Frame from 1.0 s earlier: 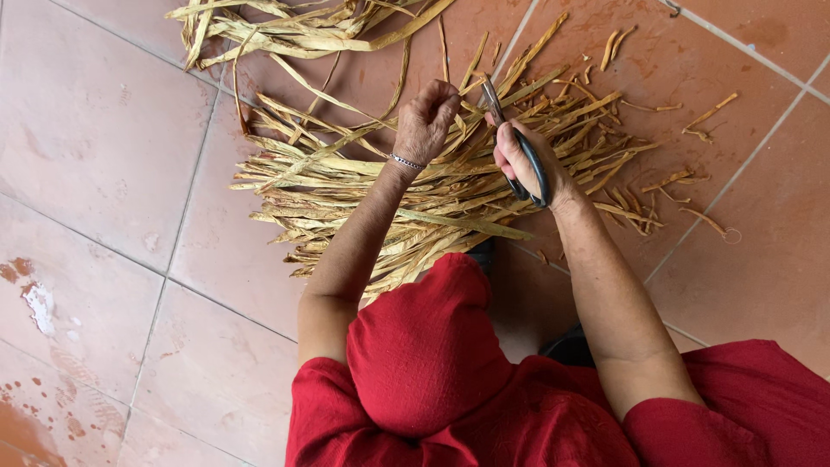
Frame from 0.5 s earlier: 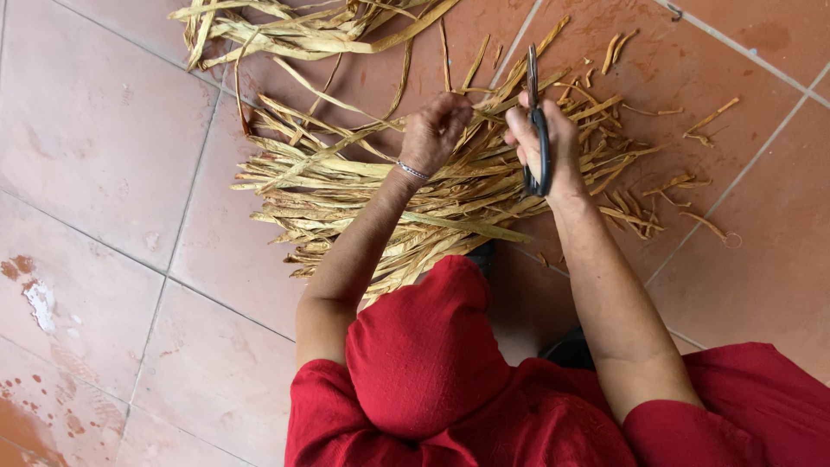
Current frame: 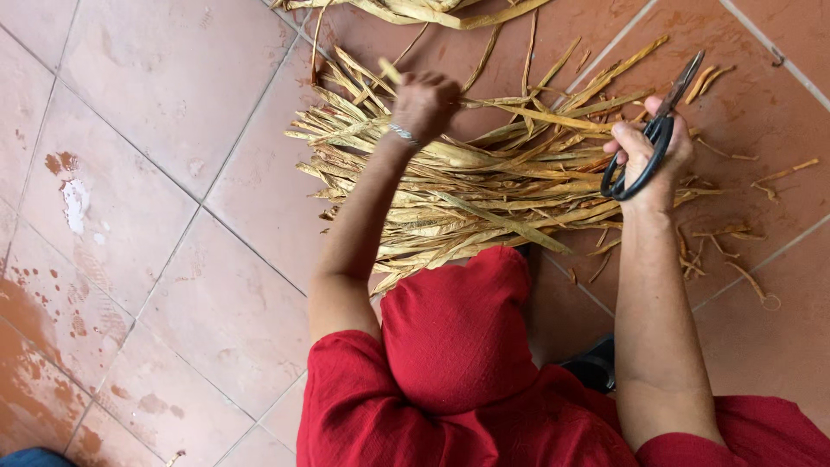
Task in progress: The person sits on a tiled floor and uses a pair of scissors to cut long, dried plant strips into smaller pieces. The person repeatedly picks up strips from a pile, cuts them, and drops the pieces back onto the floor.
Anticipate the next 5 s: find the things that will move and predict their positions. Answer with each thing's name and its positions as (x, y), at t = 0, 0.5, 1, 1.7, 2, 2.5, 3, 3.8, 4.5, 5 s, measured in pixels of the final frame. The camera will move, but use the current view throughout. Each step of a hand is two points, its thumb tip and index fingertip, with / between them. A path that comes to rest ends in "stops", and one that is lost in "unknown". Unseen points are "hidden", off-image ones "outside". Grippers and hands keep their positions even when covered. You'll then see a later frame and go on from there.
black-handled scissors: (655, 132) (612, 147) (597, 156) (590, 154) (639, 159) (636, 169) (678, 169) (559, 203) (613, 174) (609, 169)
large bundle of dried plant strips: (473, 184) (473, 184) (473, 184) (473, 184) (473, 184) (473, 184) (473, 184) (476, 193) (500, 192) (500, 192)
long dried plant strip: (512, 110) (484, 101) hidden hidden hidden hidden hidden hidden hidden hidden
thin dried plant strip: hidden hidden hidden hidden hidden hidden hidden hidden (525, 24) (557, 79)
left hand: (471, 102)/(463, 103) (423, 80)/(417, 65) (472, 126)/(475, 124) (477, 204)/(467, 189) (551, 129)/(536, 112) (577, 107)/(578, 103) (611, 122)/(614, 106) (452, 192)/(442, 182) (509, 55)/(512, 50) (555, 104)/(559, 110)
right hand: (617, 127)/(642, 105) (583, 151)/(611, 128) (575, 145)/(581, 132) (573, 133)/(580, 128) (627, 131)/(617, 137) (620, 152)/(609, 143) (680, 137)/(658, 154) (535, 204)/(544, 177) (599, 163)/(590, 150) (616, 155)/(583, 146)

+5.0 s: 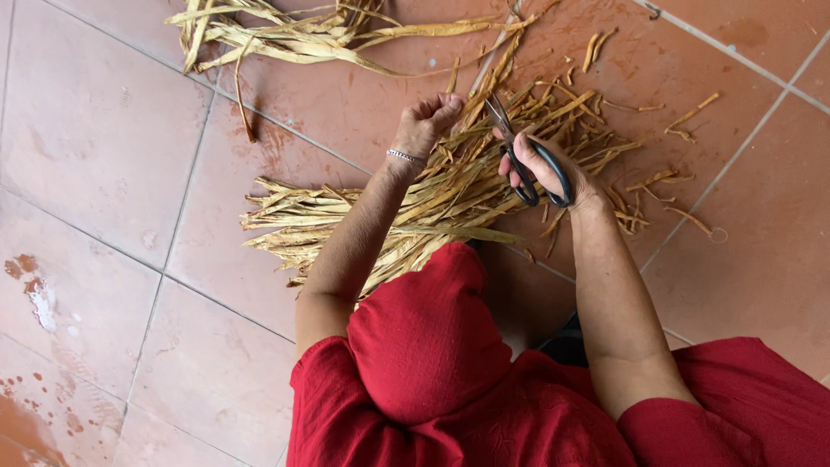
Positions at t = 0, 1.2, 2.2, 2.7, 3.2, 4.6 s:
black-handled scissors: (521, 150) (554, 135) (534, 141) (513, 126) stops
wide pale dried plant strip: (357, 60) (357, 60) (373, 85) (357, 89) (357, 96) (424, 115)
brown-tipped dried plant strip: hidden hidden (389, 59) (389, 59) (389, 59) (420, 81)
left hand: (458, 103)/(466, 107) (465, 147)/(464, 120) (456, 84)/(463, 79) (443, 82)/(447, 88) (452, 97)/(457, 99) (428, 77)/(431, 80)
right hand: (520, 137)/(496, 135) (548, 109)/(534, 117) (526, 120)/(508, 119) (509, 114)/(491, 111) (504, 113)/(491, 111) (503, 109)/(487, 109)

